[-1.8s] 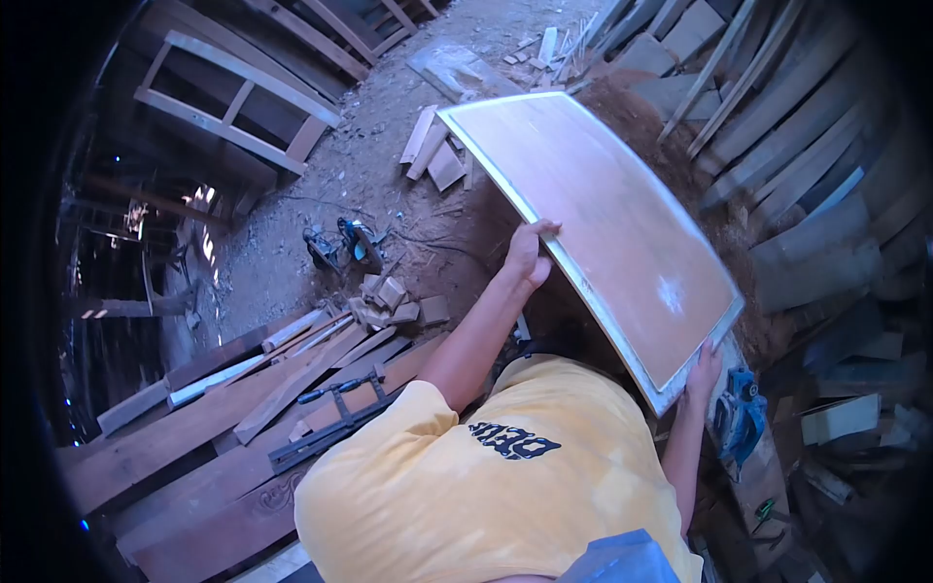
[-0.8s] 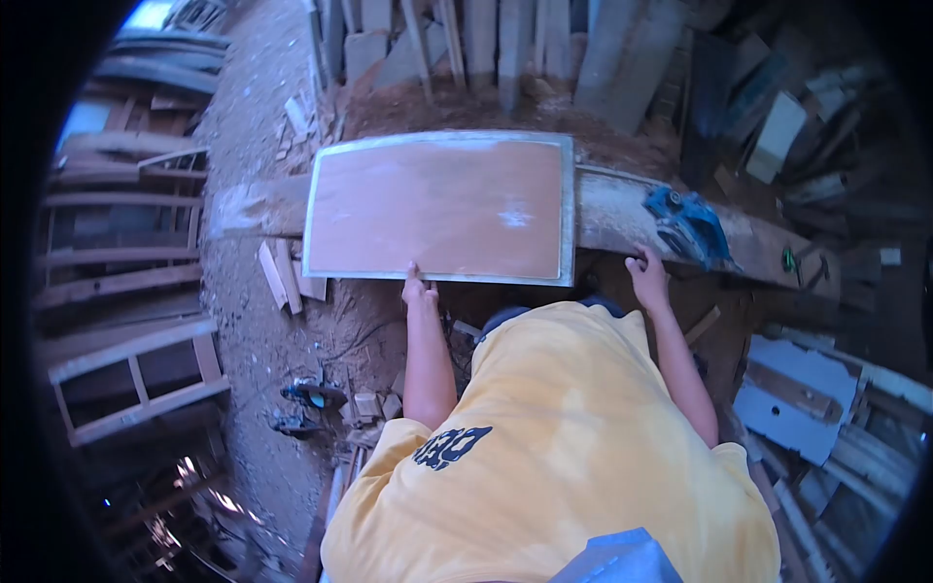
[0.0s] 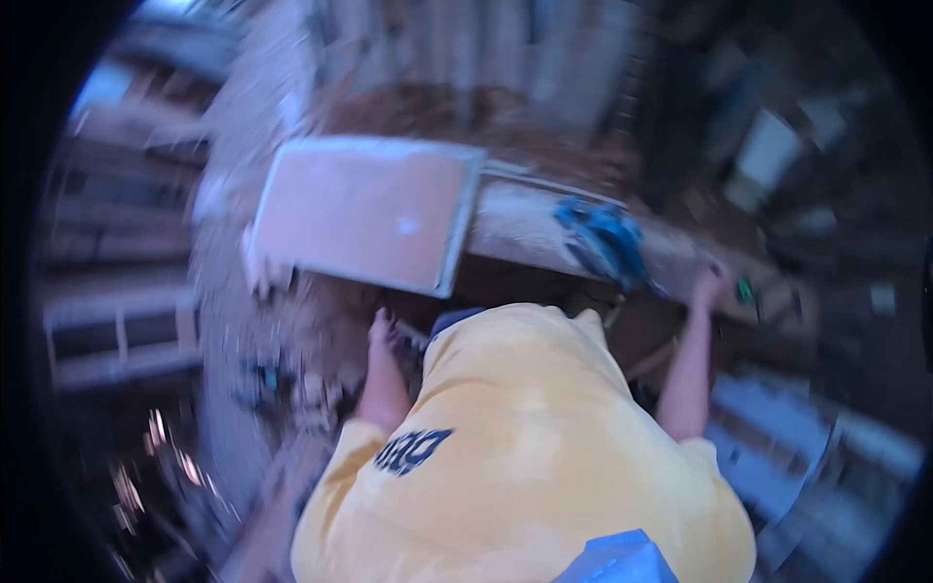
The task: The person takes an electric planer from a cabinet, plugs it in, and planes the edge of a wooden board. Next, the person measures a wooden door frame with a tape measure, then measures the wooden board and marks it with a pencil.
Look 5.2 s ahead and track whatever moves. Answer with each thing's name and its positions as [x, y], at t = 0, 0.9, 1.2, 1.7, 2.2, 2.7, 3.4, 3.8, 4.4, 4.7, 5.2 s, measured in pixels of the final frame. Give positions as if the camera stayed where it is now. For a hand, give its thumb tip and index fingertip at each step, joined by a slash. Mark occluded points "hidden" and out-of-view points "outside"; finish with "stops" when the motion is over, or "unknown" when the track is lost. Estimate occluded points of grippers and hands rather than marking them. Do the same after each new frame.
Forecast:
green tape measure: [745, 291] [607, 207] [503, 162] [232, 245] [157, 293] [160, 301] [152, 291] [149, 287] hidden hidden hidden
left hand: [381, 307]/[390, 313] [406, 395]/[407, 399] [390, 409]/[392, 412] [349, 416]/[356, 414] [288, 404]/[298, 407] [254, 376]/[260, 378] [158, 357]/[161, 356] [182, 367]/[187, 369] [117, 321]/[113, 324] [120, 314]/[119, 317] [121, 315]/[118, 318]
right hand: [705, 257]/[707, 256] [713, 171]/[712, 181] [525, 120]/[530, 124] [249, 196]/[256, 210] [168, 288]/[170, 285] [168, 300]/[175, 298] [190, 280]/[196, 278] [156, 286]/[159, 285] [146, 299]/[149, 296] [159, 302]/[163, 299] [151, 299]/[155, 299]

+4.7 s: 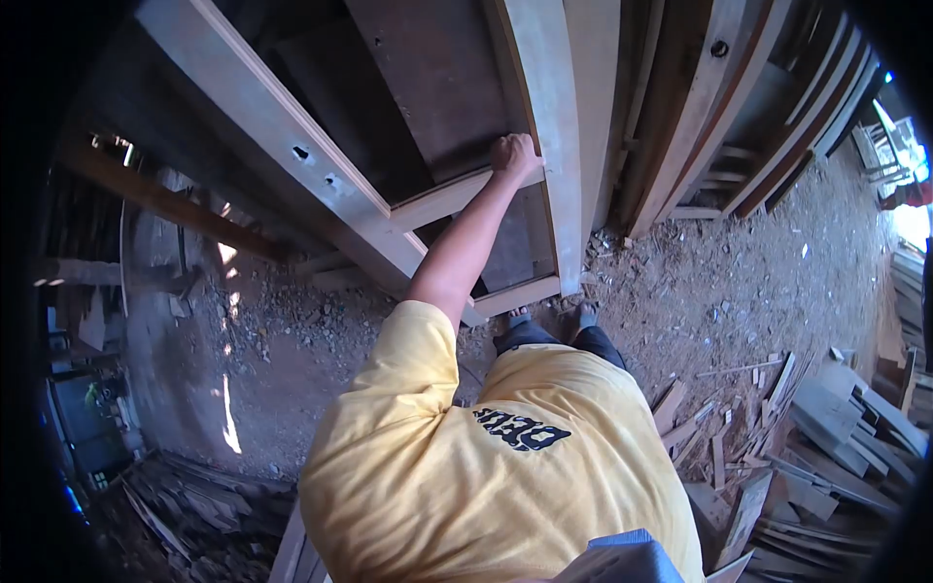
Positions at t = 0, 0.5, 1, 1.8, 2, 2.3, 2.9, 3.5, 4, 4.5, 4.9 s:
green tape measure: hidden hidden [667, 343] [664, 234] [658, 182] [647, 168] [649, 163] [610, 114] [601, 136] [523, 231] [513, 143]
wooden door frame: [459, 194] [450, 197] [453, 219] [467, 252] [471, 258] [472, 258] [476, 256] [473, 224] [461, 193] stops
left hand: [543, 162]/[525, 148] [539, 163]/[522, 144] [560, 195]/[543, 180] [559, 226]/[561, 208] [563, 233]/[565, 215] [573, 230]/[567, 219] [444, 291]/[420, 292] [431, 278]/[400, 274] [450, 324]/[446, 316] [491, 248]/[496, 243] [388, 175]/[388, 173]
right hand: [648, 424]/[649, 424] [649, 389]/[645, 393] [667, 336]/[662, 335] [647, 226]/[650, 214] [630, 177]/[644, 151] [618, 169]/[633, 147] [622, 155]/[631, 155] [583, 111]/[596, 113] [589, 103]/[593, 109] [513, 243]/[511, 207] [511, 150]/[502, 129]

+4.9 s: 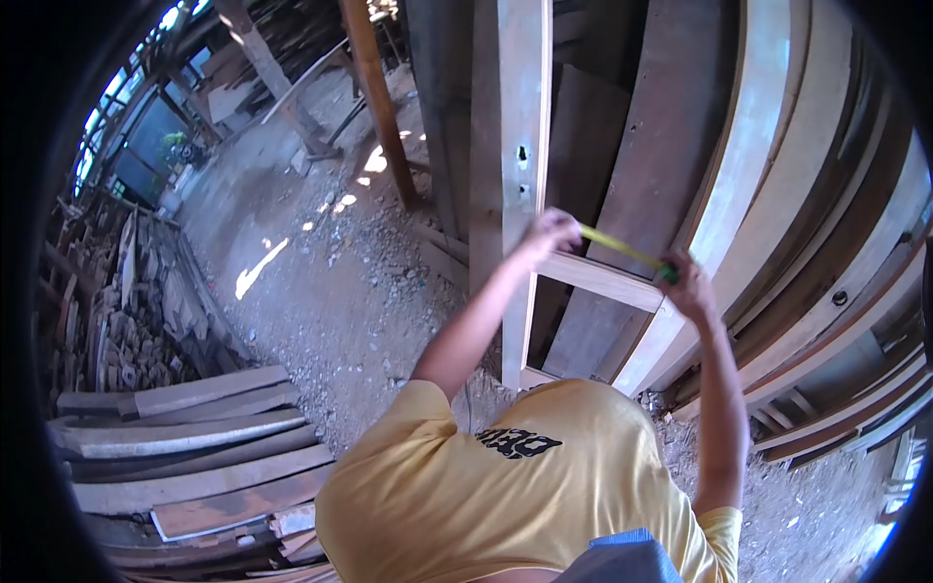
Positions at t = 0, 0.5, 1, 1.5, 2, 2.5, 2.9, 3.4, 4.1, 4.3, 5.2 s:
green tape measure: [668, 273] [772, 199] [769, 197] [770, 198] [770, 197] [770, 197] [770, 197] [791, 204] [804, 206] stops
left hand: [575, 224]/[573, 223] [502, 116]/[500, 116] [502, 116]/[499, 116] [503, 119]/[499, 111] [506, 119]/[503, 113] [506, 120]/[502, 117] [506, 120]/[503, 117] [523, 115]/[522, 111] [542, 109]/[543, 104] stops
right hand: [662, 276]/[667, 258] [768, 195]/[769, 196] [766, 193]/[768, 196] [768, 194]/[769, 196] [770, 195]/[767, 196] [767, 195]/[768, 196] [765, 193]/[768, 197] [788, 205]/[787, 207] [800, 206]/[805, 209] stops

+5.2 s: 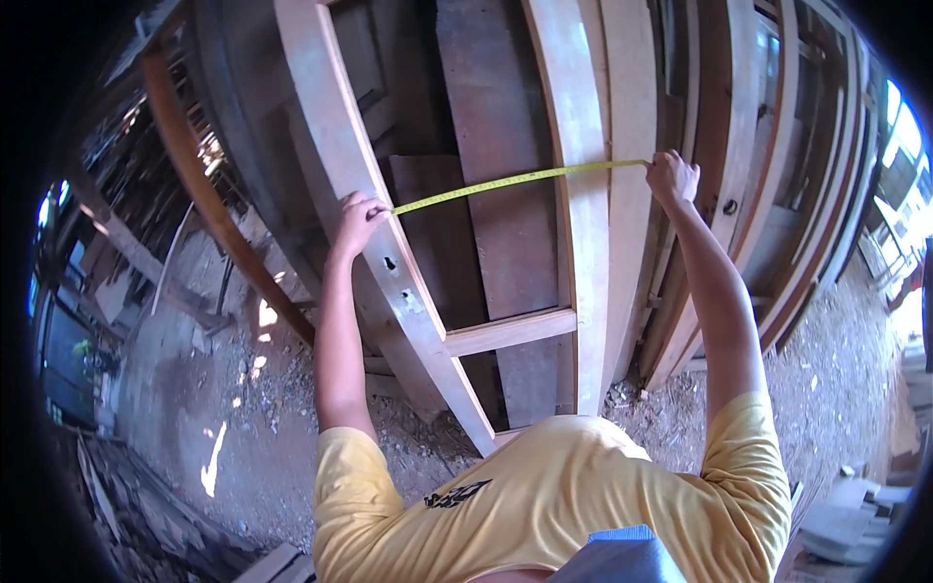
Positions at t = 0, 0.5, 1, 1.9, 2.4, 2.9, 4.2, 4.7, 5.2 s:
green tape measure: [656, 163] [662, 185] [657, 490] outside outside hidden hidden hidden hidden
left hand: [386, 214]/[386, 210] [385, 213]/[382, 208] [536, 396]/[535, 396] [651, 578]/[651, 573] outside outside unknown
right hand: [655, 166]/[657, 167] [663, 183]/[664, 186] [652, 486]/[651, 487] outside outside unknown

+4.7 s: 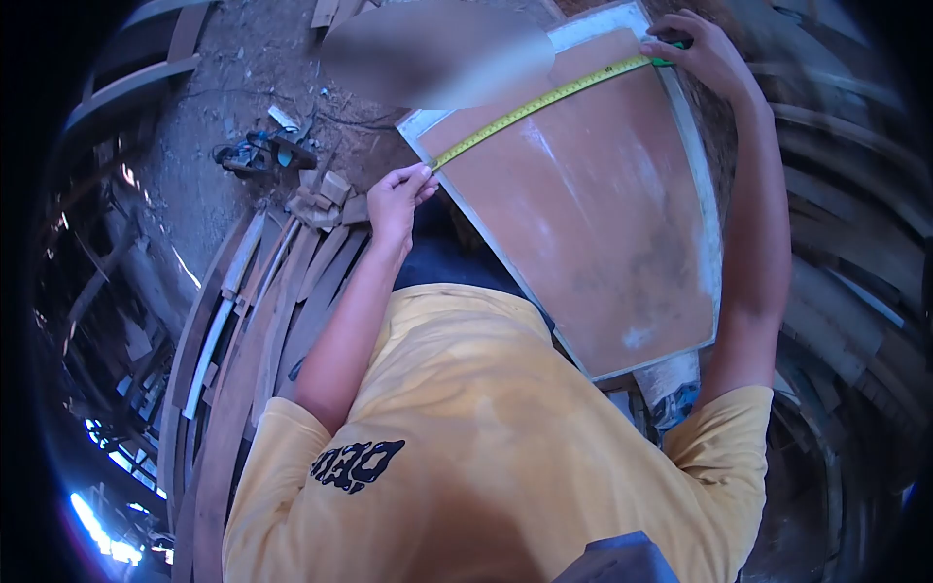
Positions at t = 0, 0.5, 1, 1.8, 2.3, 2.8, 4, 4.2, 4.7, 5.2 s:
green tape measure: [665, 55] [675, 53] [675, 52] [677, 51] [677, 50] [678, 51] [682, 60] [680, 61] [690, 104] [632, 415]
black pencil: hidden hidden [728, 202] [646, 83] [645, 83] [646, 84] [647, 90] [780, 103] [737, 125] [663, 421]
left hand: [424, 168]/[425, 165] [426, 168]/[426, 169] [431, 166]/[426, 168] [432, 166]/[425, 167] [431, 166]/[425, 167] [432, 165]/[426, 167] [434, 162]/[430, 163] [434, 164]/[431, 163] [426, 179]/[423, 179] [499, 382]/[499, 376]
right hand: [649, 45]/[655, 31] [744, 269]/[722, 186] [693, 172]/[670, 142] [605, 86]/[607, 81] [605, 85]/[605, 80] [606, 85]/[607, 80] [612, 96]/[616, 92] [696, 51]/[695, 34] [693, 91]/[715, 71] [639, 406]/[668, 391]

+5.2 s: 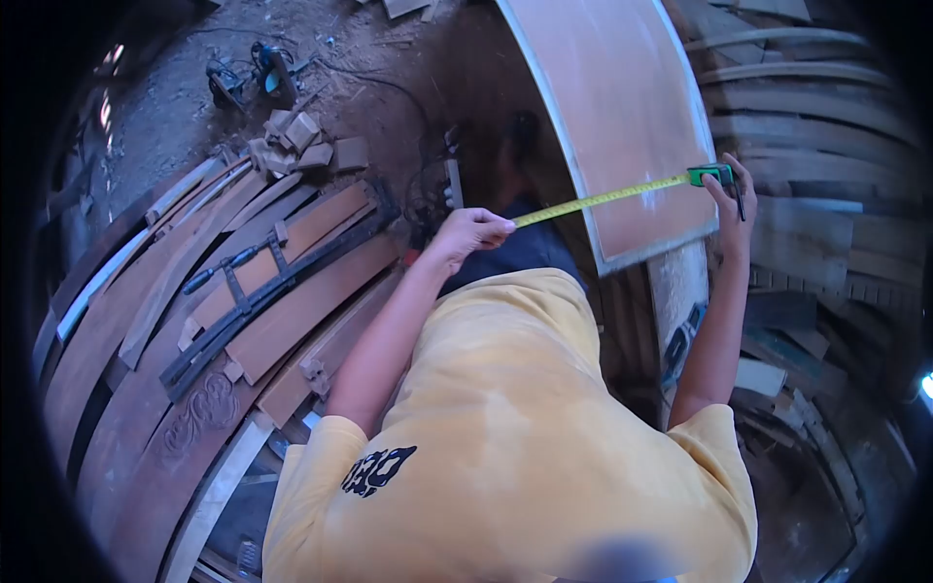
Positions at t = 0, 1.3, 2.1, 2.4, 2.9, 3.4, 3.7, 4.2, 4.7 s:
green tape measure: [710, 175] [738, 211] [738, 206] [736, 205] [731, 202] [718, 229] [698, 244] [735, 206] [736, 205]
black pencil: [738, 197] [750, 220] [751, 217] [752, 216] [751, 214] [743, 245] [726, 256] [751, 209] [752, 206]
left hand: [510, 225]/[506, 228] [595, 247]/[588, 246] [592, 246]/[586, 241] [593, 245]/[585, 239] [591, 243]/[584, 239] [698, 243]/[693, 234] [679, 251]/[671, 249] [590, 244]/[584, 245] [589, 242]/[582, 244]
right hand: [709, 175]/[726, 157] [733, 210]/[742, 194] [732, 206]/[742, 189] [732, 205]/[740, 189] [735, 201]/[741, 187] [717, 237]/[722, 219] [699, 250]/[702, 232] [731, 203]/[733, 189] [731, 202]/[734, 187]

